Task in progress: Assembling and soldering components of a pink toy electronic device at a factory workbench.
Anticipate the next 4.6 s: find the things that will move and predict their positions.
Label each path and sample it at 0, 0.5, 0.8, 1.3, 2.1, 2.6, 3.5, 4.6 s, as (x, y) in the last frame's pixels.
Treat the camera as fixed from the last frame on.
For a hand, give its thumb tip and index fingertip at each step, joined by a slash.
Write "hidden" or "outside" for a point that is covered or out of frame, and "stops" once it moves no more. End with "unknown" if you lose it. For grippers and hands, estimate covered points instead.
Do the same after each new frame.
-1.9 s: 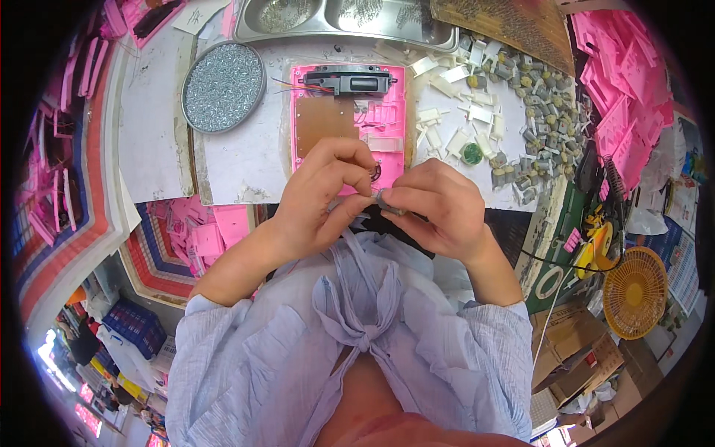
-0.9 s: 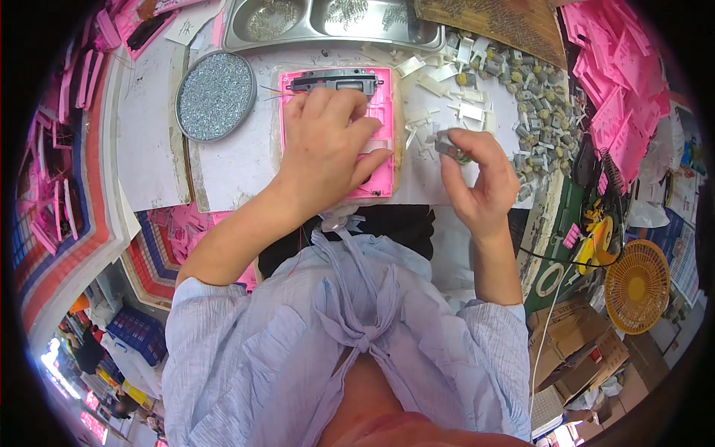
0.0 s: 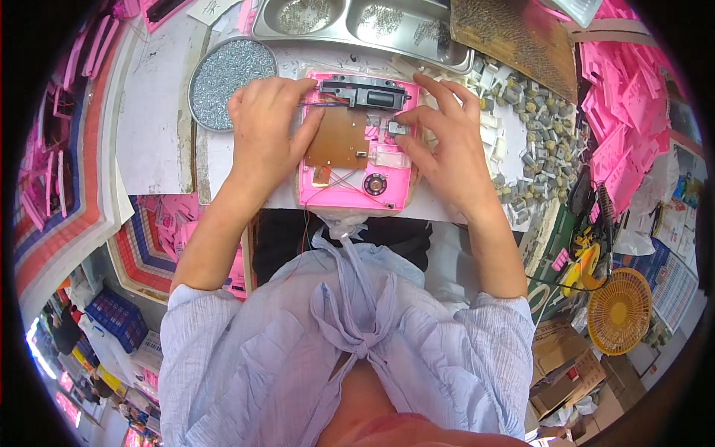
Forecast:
black soldering iron: (604, 228) (604, 228) (604, 228) (604, 228) (605, 232) (583, 237) (492, 189) (507, 196)
left hand: (315, 111)/(311, 85) (321, 137)/(319, 131) (317, 135)/(314, 116) (367, 132)/(385, 111) (374, 122)/(378, 113) (385, 137)/(387, 129) stops
right hand: (405, 138)/(406, 122) (370, 128)/(360, 113) (351, 121)/(346, 110) (391, 133)/(389, 121) (609, 248)/(606, 236) (588, 270)/(588, 247) (454, 201)/(463, 180) (472, 209)/(481, 190)

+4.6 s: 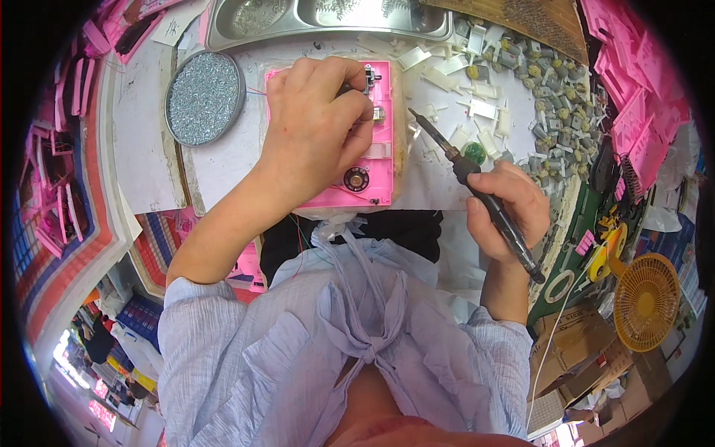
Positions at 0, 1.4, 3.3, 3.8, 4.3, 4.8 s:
black soldering iron: (480, 196) (467, 172) (374, 98) (219, 65) (235, 71) (239, 61)
left hand: (359, 122)/(359, 116) (362, 118)/(362, 107) (311, 100)/(307, 89) (324, 105)/(326, 95) (328, 105)/(330, 99) (331, 107)/(329, 104)
right hand: (470, 198)/(476, 175) (447, 186)/(448, 164) (430, 150)/(437, 111) (334, 91)/(324, 32) (337, 93)/(329, 37) (343, 93)/(343, 32)

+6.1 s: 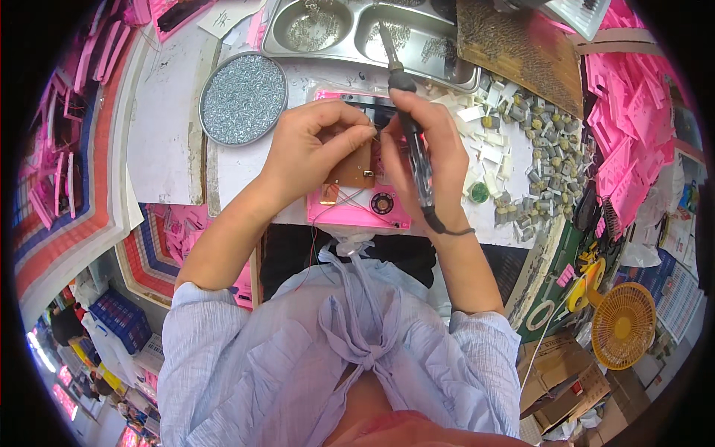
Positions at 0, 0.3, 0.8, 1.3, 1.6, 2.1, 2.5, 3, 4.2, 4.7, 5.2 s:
black soldering iron: (409, 123) (485, 151) (455, 202) (441, 201) (441, 205) (446, 203) (444, 199) (441, 195) (462, 207) (496, 217) (497, 215)
left hand: (366, 134)/(362, 127) (364, 139)/(353, 137) (360, 135)/(346, 133) (362, 134)/(348, 132) (361, 133)/(348, 132) (361, 133)/(348, 131) (362, 132)/(350, 130) (364, 135)/(351, 132) (361, 135)/(351, 128) (394, 173)/(395, 163) (392, 169)/(389, 165)
right hand: (387, 137)/(395, 96) (442, 157)/(473, 130) (438, 197)/(447, 182) (423, 197)/(428, 183) (424, 202)/(426, 192) (427, 198)/(433, 187) (425, 195)/(427, 183) (425, 191)/(424, 177) (447, 203)/(451, 192) (485, 215)/(497, 204) (486, 217)/(497, 204)

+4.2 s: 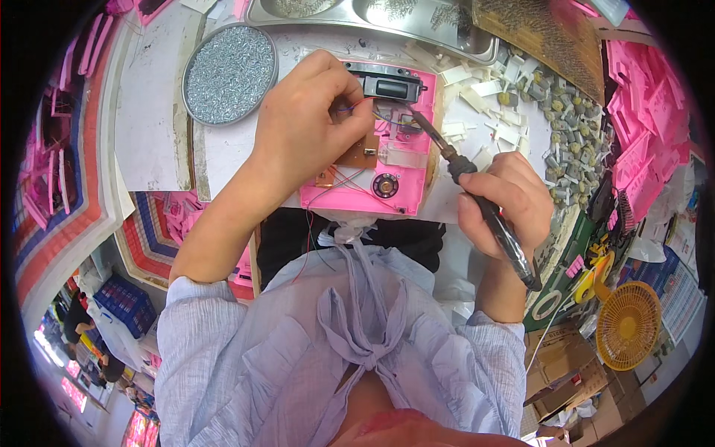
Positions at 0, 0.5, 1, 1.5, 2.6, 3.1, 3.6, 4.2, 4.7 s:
black soldering iron: (478, 193) (539, 214) (544, 215) (525, 218) (476, 216) (476, 217) (511, 229) (492, 227) (484, 223)
left hand: (364, 107)/(352, 98) (400, 150)/(402, 139) (398, 146)/(395, 141) (379, 165)/(383, 156) (372, 172)/(379, 159) (371, 172)/(380, 159) (371, 171)/(381, 161) (377, 175)/(386, 166) (378, 174)/(387, 163)
right hand: (460, 186)/(466, 176) (503, 203)/(518, 192) (503, 205)/(518, 193) (495, 217)/(509, 203) (458, 225)/(458, 211) (456, 225)/(456, 207) (488, 240)/(498, 218) (470, 235)/(476, 216) (459, 230)/(462, 211)

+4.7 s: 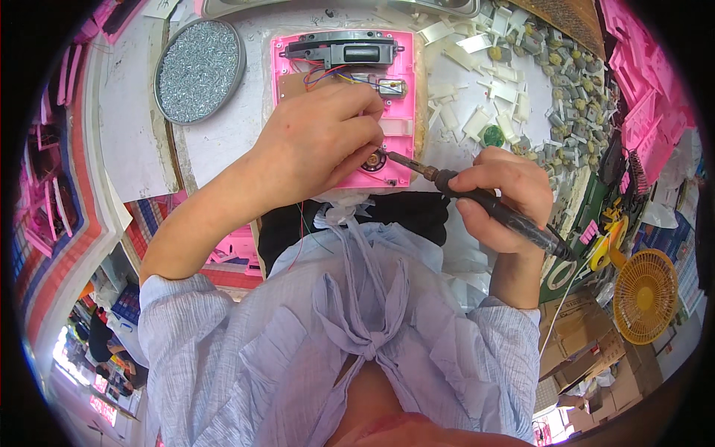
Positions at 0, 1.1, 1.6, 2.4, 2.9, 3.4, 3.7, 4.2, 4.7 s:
black soldering iron: (478, 196) (638, 272) (638, 200) stops
left hand: (364, 149)/(371, 136) (345, 141)/(360, 128) (330, 140)/(342, 121) (350, 145)/(357, 130) (331, 147)/(353, 132) (340, 103)/(349, 87) (346, 116)/(358, 102) (366, 109)/(384, 89) (370, 106)/(389, 88)
right hand: (458, 202)/(458, 180) (631, 274)/(633, 269) (599, 200)/(601, 188) (379, 169)/(382, 159) (411, 106)/(422, 98) (394, 94)/(419, 95) (398, 91)/(421, 92) (404, 93)/(425, 95) (433, 81)/(439, 84)

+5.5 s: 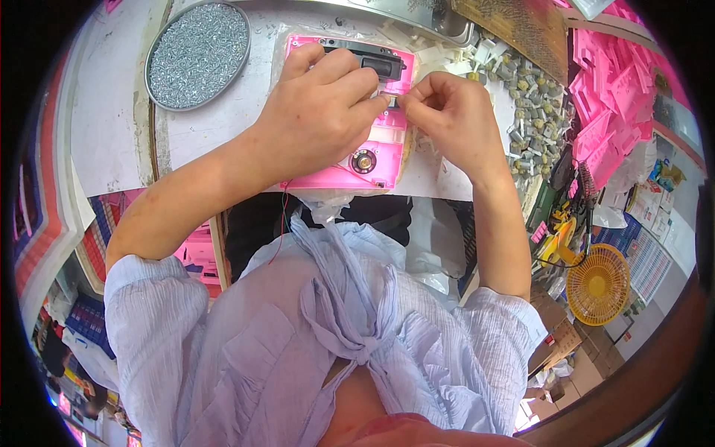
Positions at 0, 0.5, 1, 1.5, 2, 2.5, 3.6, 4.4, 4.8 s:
black soldering iron: (585, 199) (585, 199) (585, 199) (585, 199) (585, 199) (585, 199) (565, 203) (486, 146) (485, 146)
pink plastic cover panel: hidden hidden (591, 129) (652, 150) (581, 97) (495, 89) stops
left hand: (364, 115)/(385, 99) (357, 110)/(373, 97) (367, 88)/(387, 81) (382, 81)/(408, 63) (380, 91)/(392, 71) (378, 102)/(379, 94) stops
right hand: (404, 102)/(411, 104) (443, 101)/(444, 89) (589, 116)/(596, 123) (651, 180)/(663, 175) (589, 138)/(603, 128) (492, 147)/(505, 125) (568, 240)/(568, 222) (464, 165)/(476, 146) (462, 167)/(473, 148)

